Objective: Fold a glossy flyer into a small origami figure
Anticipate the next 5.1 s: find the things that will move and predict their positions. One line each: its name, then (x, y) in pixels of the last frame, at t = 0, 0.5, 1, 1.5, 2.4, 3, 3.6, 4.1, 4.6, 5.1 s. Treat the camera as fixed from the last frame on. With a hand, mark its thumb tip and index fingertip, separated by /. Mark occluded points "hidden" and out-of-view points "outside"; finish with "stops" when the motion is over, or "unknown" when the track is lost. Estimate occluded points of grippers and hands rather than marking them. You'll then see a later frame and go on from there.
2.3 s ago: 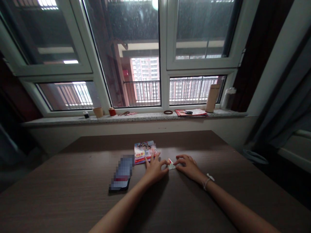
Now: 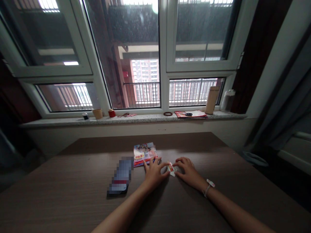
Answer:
right hand: (176, 173)/(172, 166) (173, 171)/(174, 168) (175, 166)/(175, 168) (181, 164)/(180, 166) (175, 170)/(172, 168) (177, 168)/(173, 167) (179, 170)/(173, 172) (178, 171)/(176, 171) (178, 173)/(176, 172) (177, 168)/(176, 169)

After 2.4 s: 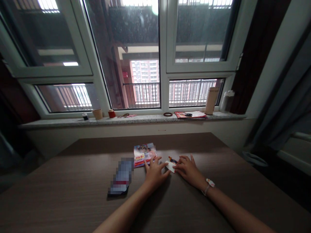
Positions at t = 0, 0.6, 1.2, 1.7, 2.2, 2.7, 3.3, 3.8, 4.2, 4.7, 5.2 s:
folded glossy flyer: (171, 165) (170, 166) (172, 170) stops

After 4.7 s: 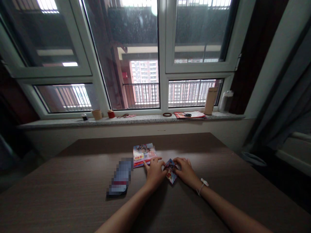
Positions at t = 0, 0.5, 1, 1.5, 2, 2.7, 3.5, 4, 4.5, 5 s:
left hand: (166, 168)/(166, 168) (166, 169)/(166, 167) (167, 170)/(167, 168) (165, 170)/(166, 167) (165, 170)/(166, 167) (168, 171)/(167, 167) (172, 178)/(168, 166) stops
right hand: (176, 169)/(172, 164) (175, 170)/(172, 167) (173, 171)/(173, 168) (175, 169)/(173, 167) (175, 172)/(173, 167) (173, 172)/(172, 168) (175, 169)/(173, 168) (175, 168)/(176, 169) (175, 168)/(176, 169) (175, 166)/(175, 167)

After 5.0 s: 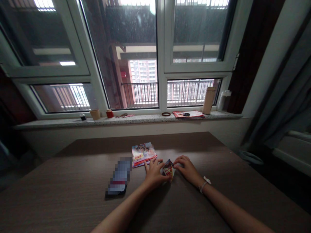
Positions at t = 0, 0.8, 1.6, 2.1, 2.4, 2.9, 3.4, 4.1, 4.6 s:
folded glossy flyer: (169, 171) (169, 176) (170, 175) (169, 176) (169, 177) (169, 176) (167, 178) (166, 174) (172, 166)
left hand: (171, 179)/(168, 165) (167, 164)/(168, 165) (167, 166)/(167, 168) (170, 167)/(169, 168) (166, 165)/(166, 166) (165, 162)/(166, 164) (166, 163)/(167, 165) (163, 160)/(164, 161) (164, 161)/(164, 158)

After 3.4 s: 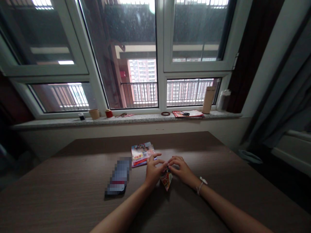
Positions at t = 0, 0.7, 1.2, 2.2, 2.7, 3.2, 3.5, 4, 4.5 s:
folded glossy flyer: (166, 178) (166, 173) (171, 166) (172, 165) (171, 168) (171, 172) (172, 172) stops
left hand: (166, 162)/(166, 164) (163, 160)/(163, 161) (163, 161)/(163, 158) (167, 164)/(166, 164) (166, 168)/(166, 165) (166, 170)/(166, 168) stops
right hand: (169, 167)/(169, 169) (171, 170)/(170, 171) (177, 163)/(176, 164) (177, 163)/(177, 164) (175, 166)/(175, 167) (173, 169)/(174, 168) stops

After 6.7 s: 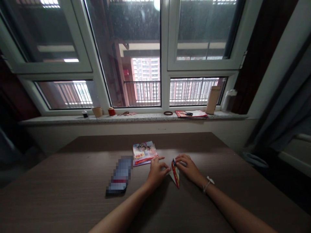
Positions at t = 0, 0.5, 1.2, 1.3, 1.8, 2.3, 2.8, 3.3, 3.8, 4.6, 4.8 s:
folded glossy flyer: (174, 173) (174, 173) (172, 174) (172, 174) (172, 175) (172, 177) (172, 176) (172, 178) (172, 179) stops
right hand: (176, 163)/(175, 164) (175, 164)/(174, 166) (174, 166)/(174, 168) (174, 166)/(174, 168) (174, 168)/(173, 169) (173, 169)/(172, 170) (174, 168)/(174, 170) (173, 169)/(173, 171) (173, 171)/(172, 171) stops

